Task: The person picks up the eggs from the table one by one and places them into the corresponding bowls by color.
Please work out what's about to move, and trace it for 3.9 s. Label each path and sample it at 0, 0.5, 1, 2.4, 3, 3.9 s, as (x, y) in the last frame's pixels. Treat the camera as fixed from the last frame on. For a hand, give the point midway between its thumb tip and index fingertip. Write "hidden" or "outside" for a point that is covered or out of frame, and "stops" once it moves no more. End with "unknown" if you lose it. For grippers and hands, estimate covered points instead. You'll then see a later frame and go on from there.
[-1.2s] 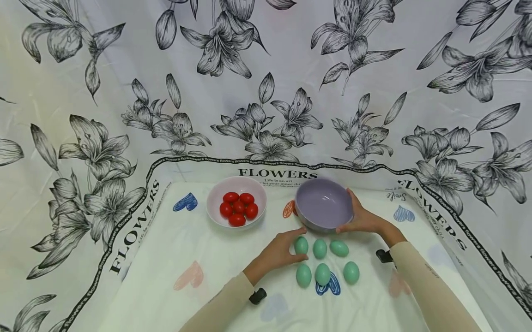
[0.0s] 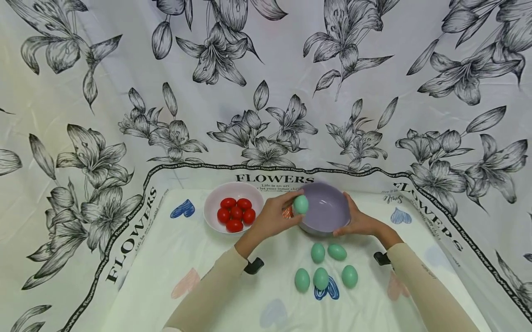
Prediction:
green egg: (301, 205) (313, 195) (314, 203) (315, 206) (321, 207) (321, 207)
left hand: (298, 206) (311, 195) (312, 205) (310, 207) (313, 208) (304, 277)

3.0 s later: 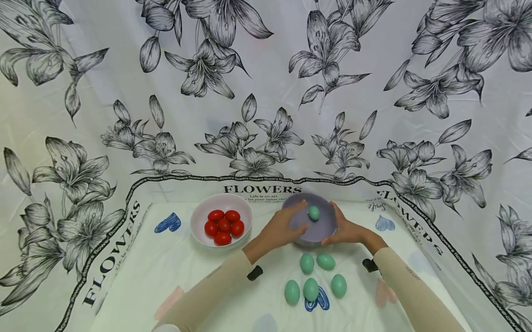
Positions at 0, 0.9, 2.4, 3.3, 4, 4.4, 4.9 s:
green egg: (292, 291) (292, 291) (290, 226) (305, 214) stops
left hand: (302, 217) (294, 287) (291, 226) (295, 222) (297, 223) stops

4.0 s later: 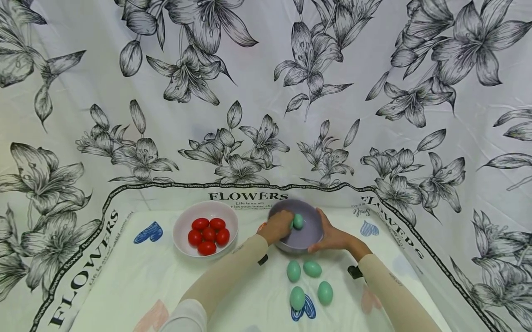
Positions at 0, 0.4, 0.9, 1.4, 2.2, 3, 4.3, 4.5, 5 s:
green egg: (293, 270) (293, 270) (293, 270) (293, 270) (293, 270) (290, 267) (293, 244) (288, 226) (281, 216)
left hand: (284, 229) (286, 229) (287, 228) (296, 216) (297, 263) (289, 269) (290, 247) (284, 230) (279, 218)

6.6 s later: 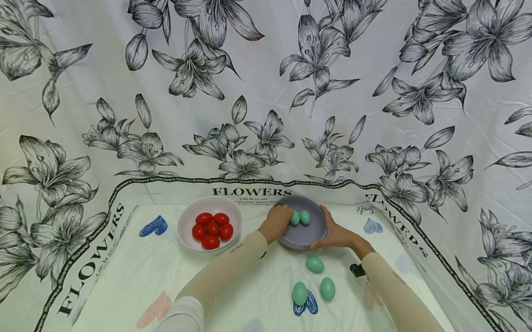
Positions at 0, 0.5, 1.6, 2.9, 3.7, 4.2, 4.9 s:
green egg: (299, 293) (299, 293) (299, 293) (298, 292) (298, 252) (300, 227) (311, 234)
left hand: (283, 221) (282, 222) (306, 266) (298, 295) (296, 254) (299, 228) (311, 236)

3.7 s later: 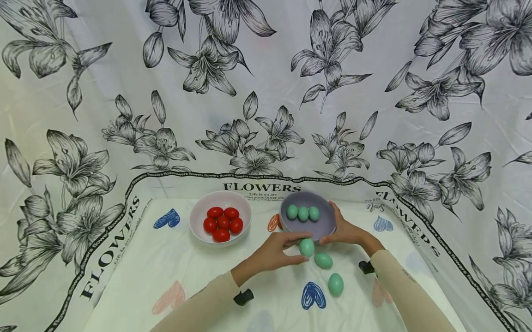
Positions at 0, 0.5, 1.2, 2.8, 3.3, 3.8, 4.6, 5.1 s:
green egg: (307, 247) (309, 222) (320, 230) hidden (321, 223) stops
left hand: (305, 249) (309, 224) (320, 232) (320, 229) (334, 202) (349, 227) (345, 279) (340, 285)

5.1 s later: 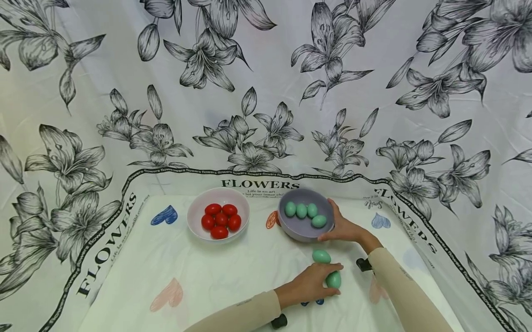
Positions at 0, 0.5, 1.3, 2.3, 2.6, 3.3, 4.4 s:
green egg: (333, 279) (333, 280) (317, 245) (307, 222) (308, 224) (309, 223) (304, 220)
left hand: (338, 282) (336, 284) (319, 248) (307, 226) (307, 228) (305, 230) (317, 227)

